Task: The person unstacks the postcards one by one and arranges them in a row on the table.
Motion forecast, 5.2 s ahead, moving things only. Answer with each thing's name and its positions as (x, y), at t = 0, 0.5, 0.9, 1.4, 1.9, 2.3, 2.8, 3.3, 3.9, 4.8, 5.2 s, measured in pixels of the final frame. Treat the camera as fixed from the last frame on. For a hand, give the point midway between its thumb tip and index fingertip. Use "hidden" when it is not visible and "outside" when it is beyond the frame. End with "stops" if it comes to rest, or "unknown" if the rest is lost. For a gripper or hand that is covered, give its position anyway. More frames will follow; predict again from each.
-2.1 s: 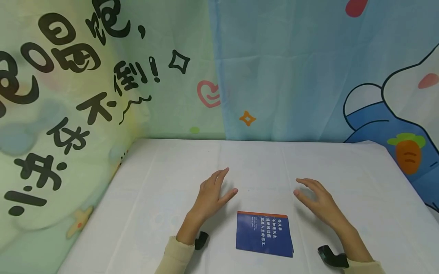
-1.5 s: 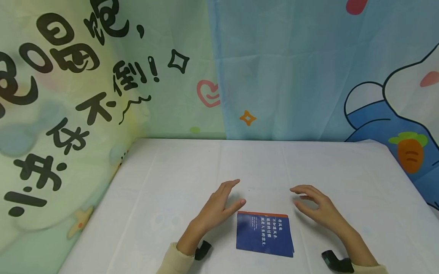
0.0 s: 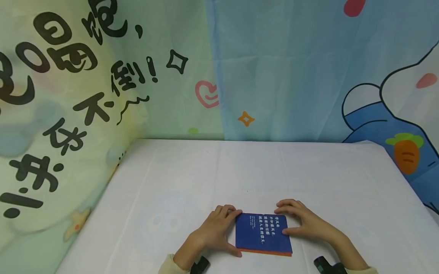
blue postcard with dense white text: (263, 232) (263, 232) (263, 232) (263, 229) (263, 226) (262, 222) (262, 218) (261, 214) (254, 212) (243, 201) (237, 197)
orange postcard: (264, 252) (264, 252) (264, 252) (264, 252) (263, 247) (263, 244) (263, 241) (263, 239) (261, 236) (259, 227) (259, 227)
left hand: (249, 228) (250, 227) (250, 227) (249, 220) (248, 219) (246, 215) (247, 214) (247, 209) (243, 206) (232, 199) (227, 197)
right hand: (284, 219) (285, 219) (286, 219) (288, 219) (287, 213) (286, 209) (287, 204) (286, 202) (284, 199) (275, 188) (269, 184)

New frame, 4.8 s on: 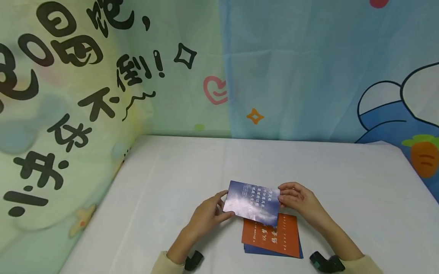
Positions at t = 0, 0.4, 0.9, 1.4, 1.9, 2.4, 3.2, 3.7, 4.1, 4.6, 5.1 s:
blue postcard with dense white text: (252, 202) (246, 198) (234, 190) (223, 184) (214, 182) (206, 182) (197, 183) stops
left hand: (240, 200) (235, 198) (225, 193) (216, 189) (207, 186) (199, 185) (191, 186) (188, 188) (188, 189) (187, 186) (188, 185)
right hand: (286, 190) (279, 185) (267, 182) (255, 178) (245, 181) (237, 180) (227, 182) (224, 185) (223, 186) (223, 187) (228, 187)

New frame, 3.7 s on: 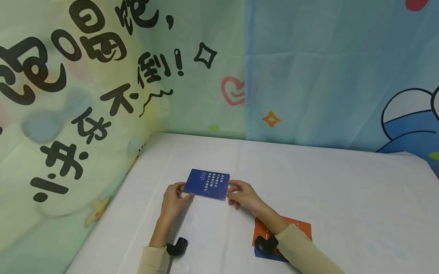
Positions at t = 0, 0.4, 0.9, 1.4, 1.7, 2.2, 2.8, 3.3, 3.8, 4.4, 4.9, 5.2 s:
left hand: (200, 188) (200, 189) (199, 186) (200, 184) (204, 184) (218, 188) (230, 195) (242, 202) (254, 212) (264, 226) (266, 231) (266, 232)
right hand: (236, 187) (235, 188) (235, 189) (240, 189) (247, 189) (259, 189) (267, 194) (275, 196) (282, 198) (301, 209) (314, 220) (313, 221)

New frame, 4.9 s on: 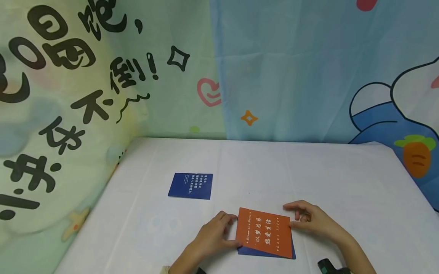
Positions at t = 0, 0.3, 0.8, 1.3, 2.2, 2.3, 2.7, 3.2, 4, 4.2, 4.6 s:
orange postcard: (264, 232) (264, 232) (264, 232) (264, 232) (264, 227) (264, 226) (264, 223) (262, 216) (258, 205) (256, 202) (251, 195)
left hand: (248, 227) (248, 228) (247, 228) (247, 228) (248, 225) (248, 224) (248, 222) (246, 217) (243, 206) (241, 203) (236, 198)
right hand: (292, 212) (292, 213) (291, 214) (292, 215) (293, 211) (293, 210) (292, 207) (291, 201) (288, 190) (286, 188) (280, 182)

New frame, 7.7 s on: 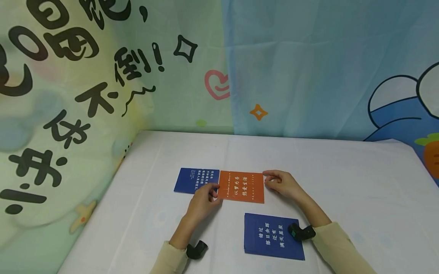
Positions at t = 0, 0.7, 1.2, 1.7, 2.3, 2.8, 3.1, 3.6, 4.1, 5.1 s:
left hand: (229, 191) (229, 191) (232, 191) (237, 194) (245, 200) (250, 206) (251, 208) (252, 215) (254, 225) (254, 225)
right hand: (272, 176) (273, 177) (276, 180) (282, 185) (291, 194) (297, 200) (299, 203) (302, 211) stops

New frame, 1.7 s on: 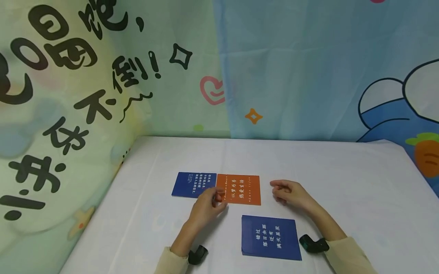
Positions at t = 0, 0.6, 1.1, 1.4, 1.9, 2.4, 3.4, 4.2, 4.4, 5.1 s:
left hand: (234, 196) (242, 202) (247, 208) (247, 210) (248, 217) (251, 226) stops
right hand: (278, 186) (287, 195) (293, 201) (294, 203) (297, 212) (298, 216) (298, 214) (299, 215) (300, 213) (298, 210)

